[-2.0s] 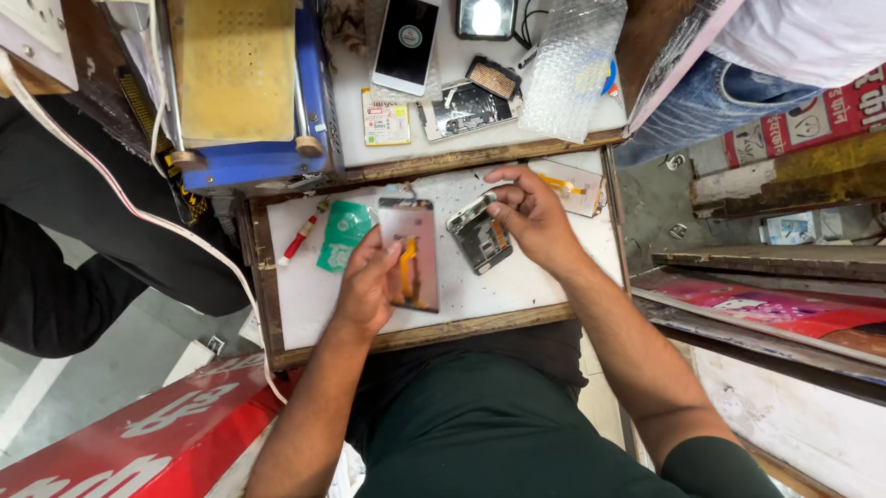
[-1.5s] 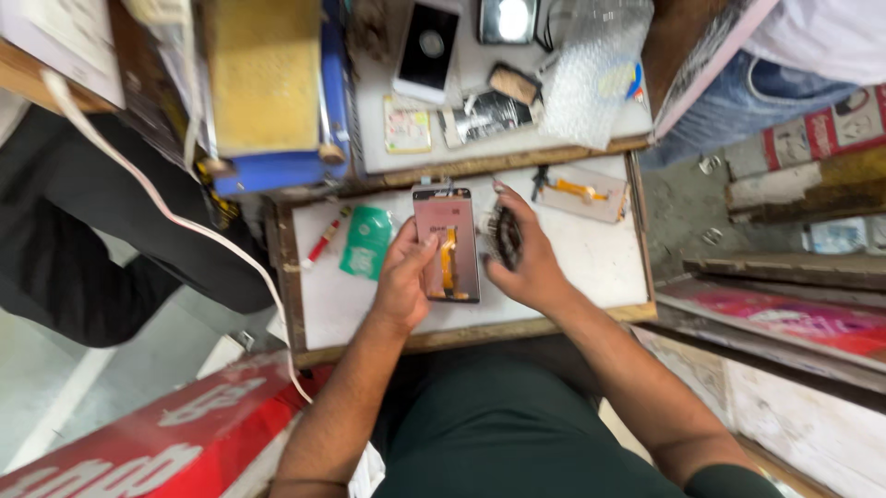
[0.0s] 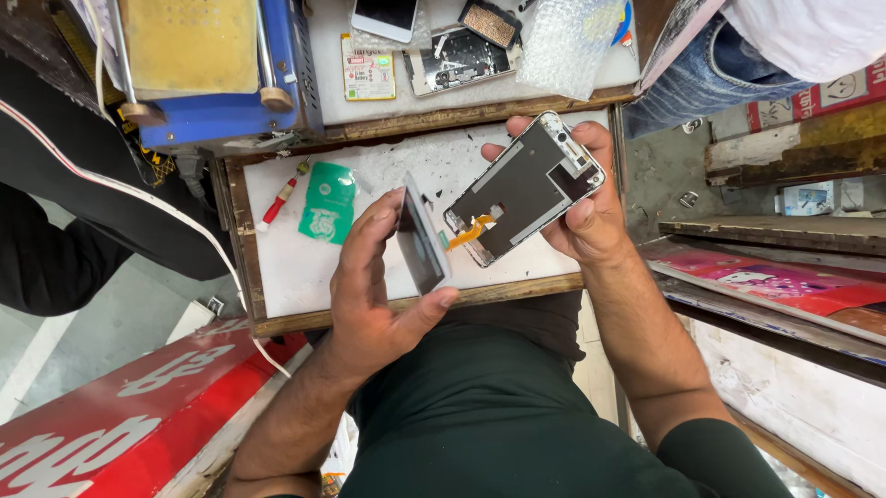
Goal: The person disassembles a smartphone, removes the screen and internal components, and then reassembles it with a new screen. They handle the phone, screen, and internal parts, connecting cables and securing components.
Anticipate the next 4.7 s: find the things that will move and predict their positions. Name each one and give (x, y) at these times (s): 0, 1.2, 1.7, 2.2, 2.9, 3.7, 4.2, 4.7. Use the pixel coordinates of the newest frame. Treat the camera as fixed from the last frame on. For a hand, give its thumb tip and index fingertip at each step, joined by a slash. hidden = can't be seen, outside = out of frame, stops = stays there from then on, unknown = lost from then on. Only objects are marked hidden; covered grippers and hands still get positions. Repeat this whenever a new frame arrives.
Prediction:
white replacement phone screen: (422, 238) (433, 244) (438, 242) (455, 231) (481, 230) (485, 247) (472, 244) (475, 240)
open smartphone body: (523, 190) (527, 187) (518, 194) (507, 204) (512, 211) (504, 227) (495, 235) (496, 230)
left hand: (448, 295)/(387, 217) (461, 295)/(399, 219) (464, 294)/(410, 217) (479, 278)/(440, 197) (500, 281)/(497, 178) (501, 297)/(496, 191) (485, 288)/(482, 195) (489, 284)/(483, 193)
right hand: (581, 211)/(569, 131) (584, 216)/(578, 132) (550, 233)/(550, 149) (543, 242)/(540, 134) (546, 247)/(526, 153) (530, 270)/(507, 176) (512, 287)/(493, 174) (516, 284)/(495, 173)

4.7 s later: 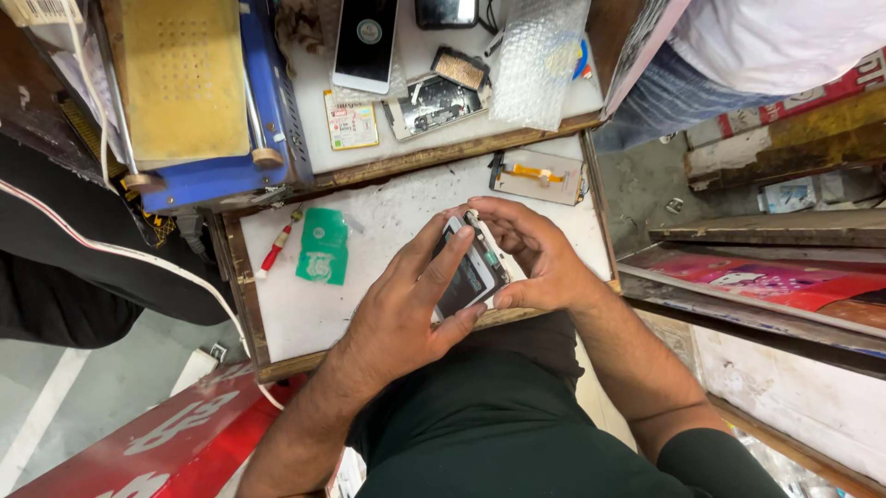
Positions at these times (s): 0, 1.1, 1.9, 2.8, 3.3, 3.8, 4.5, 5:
white replacement phone screen: (461, 271) (427, 297) (430, 301) (458, 284) (465, 283) (450, 293) (379, 281) (434, 268)
open smartphone body: (480, 259) (438, 296) (442, 300) (484, 270) (496, 268) (496, 266) (507, 273) (500, 269)
left hand: (479, 311)/(463, 227) (424, 334)/(399, 216) (432, 351)/(410, 228) (484, 326)/(464, 242) (494, 325)/(478, 239) (480, 338)/(452, 243) (430, 324)/(325, 241) (474, 322)/(391, 231)
right hand: (505, 309)/(475, 204) (448, 297)/(445, 222) (458, 278)/(455, 233) (510, 309)/(490, 214) (522, 308)/(502, 218) (528, 299)/(515, 212) (548, 260)/(515, 193) (537, 274)/(506, 204)

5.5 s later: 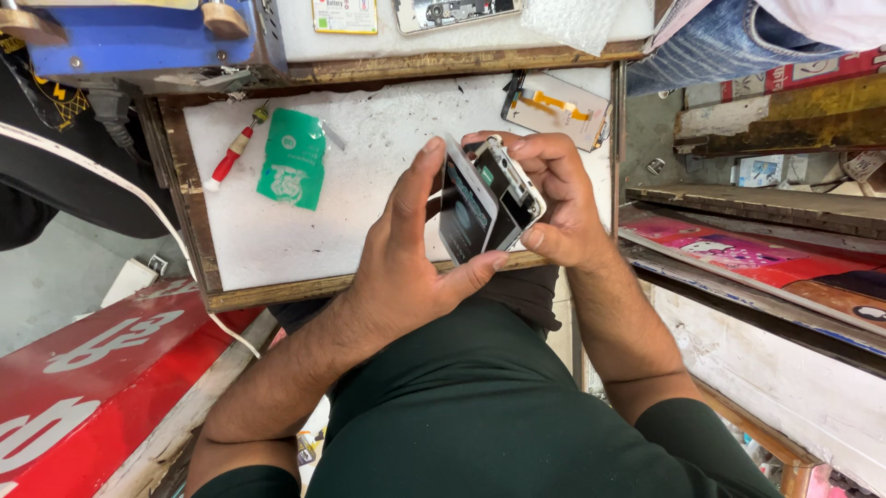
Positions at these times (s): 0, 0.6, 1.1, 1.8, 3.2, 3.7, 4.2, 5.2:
white replacement phone screen: (465, 208) (397, 253) (410, 254) (472, 181) (415, 153) (419, 156) (425, 160) (473, 210)
open smartphone body: (501, 196) (410, 260) (423, 263) (488, 173) (426, 160) (428, 163) (433, 166) (497, 195)
small thin metal blade: (334, 136) (334, 136) (334, 136) (334, 136) hidden hidden (407, 163) (308, 159)
left hand: (498, 263)/(432, 149) (369, 275)/(395, 126) (390, 288)/(406, 133) (486, 234)/(435, 108) (391, 174)/(395, 153) (399, 166)/(399, 151) (405, 168)/(406, 156) (414, 231)/(373, 152)
right hand: (527, 233)/(516, 149) (473, 254)/(492, 174) (453, 248)/(465, 195) (466, 220)/(506, 106) (415, 186)/(422, 106) (417, 187)/(421, 117) (414, 187)/(430, 136) (488, 238)/(516, 153)

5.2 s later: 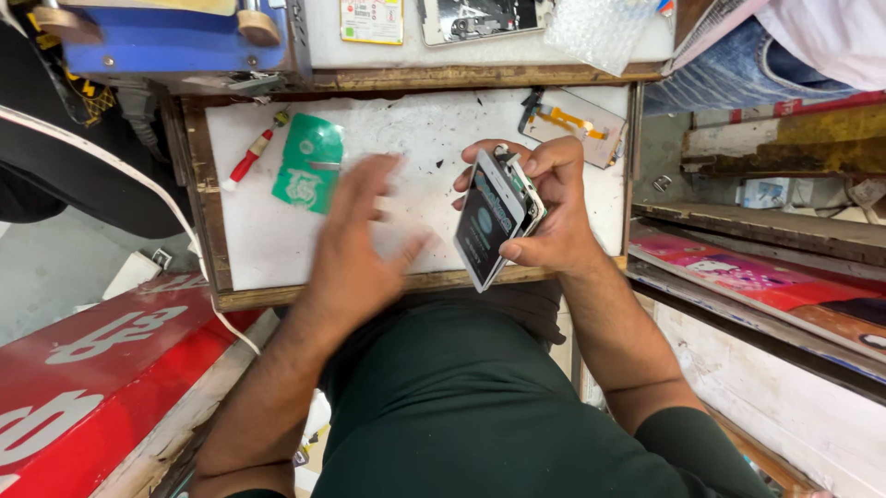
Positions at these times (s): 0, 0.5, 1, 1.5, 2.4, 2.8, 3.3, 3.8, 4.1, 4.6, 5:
white replacement phone screen: (487, 221) (508, 237) (515, 252) (538, 259) (528, 258) (499, 254) (479, 255) (472, 261) (464, 256) (463, 245) (438, 229)
open smartphone body: (512, 208) (539, 229) (560, 237) (570, 249) (563, 249) (529, 244) (506, 248) (496, 253) (489, 250) (485, 239) (450, 229)
left hand: (426, 239)/(390, 159) (514, 294)/(489, 200) (523, 309)/(528, 225) (538, 317)/(578, 218) (529, 318)/(575, 215) (500, 308)/(536, 206) (480, 310)/(506, 216) (466, 313)/(498, 228) (457, 309)/(489, 226) (459, 296)/(477, 211) (434, 284)/(438, 185)
right hand: (502, 250)/(533, 167) (519, 282)/(567, 200) (563, 298)/(602, 205) (583, 319)/(611, 216) (557, 317)/(599, 219) (520, 313)/(574, 201) (490, 317)/(527, 211) (476, 321)/(512, 214) (470, 317)/(505, 212) (474, 311)/(489, 203) (444, 289)/(468, 196)

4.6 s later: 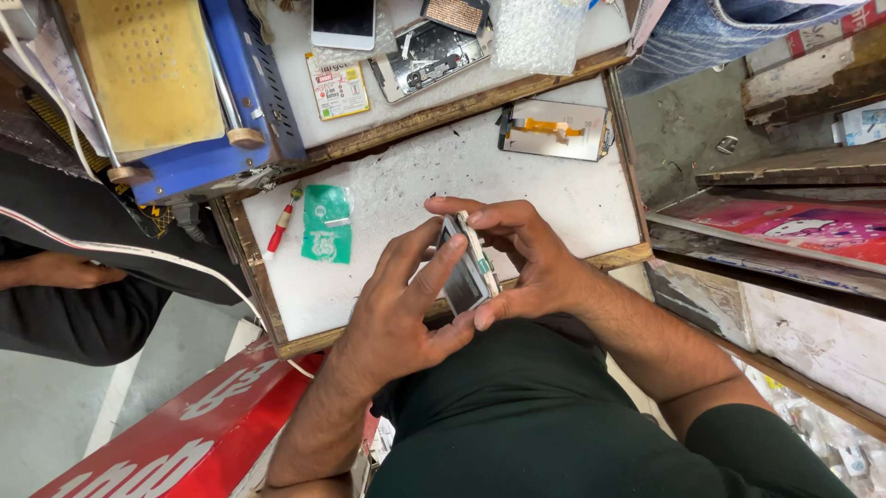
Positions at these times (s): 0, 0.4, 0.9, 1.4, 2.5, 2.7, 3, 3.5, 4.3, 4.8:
white replacement phone screen: (461, 268) (439, 258) (435, 260) (447, 274) (451, 279) (452, 252) (457, 232) (456, 230) (489, 212) (493, 206)
open smartphone body: (478, 259) (450, 256) (445, 258) (461, 271) (461, 276) (462, 247) (465, 227) (463, 228) (494, 214) (498, 207)
left hand: (476, 316)/(457, 236) (455, 308)/(428, 219) (449, 310)/(421, 222) (453, 322)/(439, 242) (467, 329)/(441, 241) (467, 305)/(435, 203) (474, 277)/(440, 178) (469, 266)/(433, 179) (499, 318)/(482, 268) (494, 308)/(483, 268)
right hand: (485, 327)/(471, 226) (456, 312)/(454, 223) (454, 315)/(455, 242) (464, 321)/(471, 263) (471, 327)/(468, 226) (470, 283)/(475, 175) (466, 243)/(480, 137) (456, 236)/(467, 132) (525, 179)/(492, 119) (537, 162)/(493, 119)

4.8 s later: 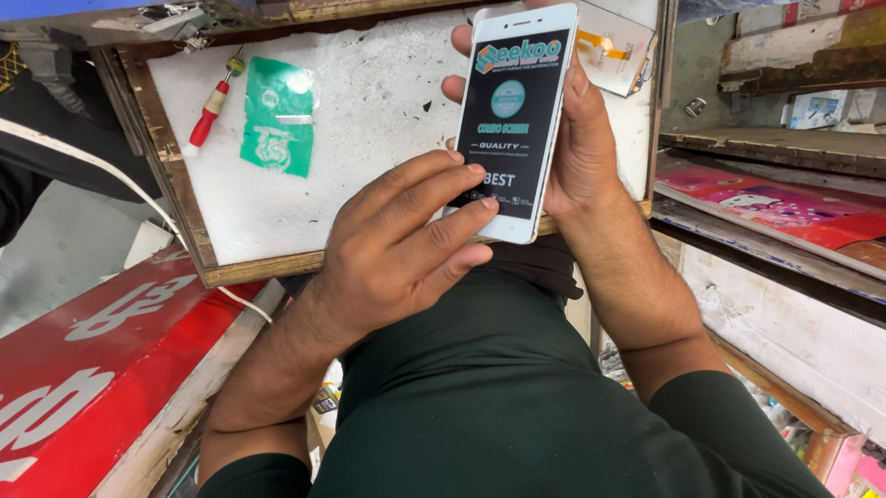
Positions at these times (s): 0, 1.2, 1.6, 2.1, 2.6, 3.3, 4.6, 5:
white replacement phone screen: (509, 125) (475, 143) (498, 193) (489, 249) (458, 168) (449, 148) hidden hidden
open smartphone body: (515, 127) (478, 143) (499, 194) (491, 248) (459, 168) (450, 148) (454, 155) (445, 161)
left hand: (493, 253)/(491, 203) (424, 209)/(425, 164) (454, 230)/(455, 193) (462, 226)/(462, 181) (432, 133)/(416, 92) (460, 149)/(465, 128) (234, 107)/(221, 87) (318, 131)/(314, 116)
right hand: (576, 76)/(517, 5) (534, 107)/(573, 33) (521, 166)/(532, 61) (494, 231)/(490, 152) (473, 129)/(439, 63) (495, 94)/(454, 48) (463, 154)/(445, 48) (456, 161)/(431, 56)

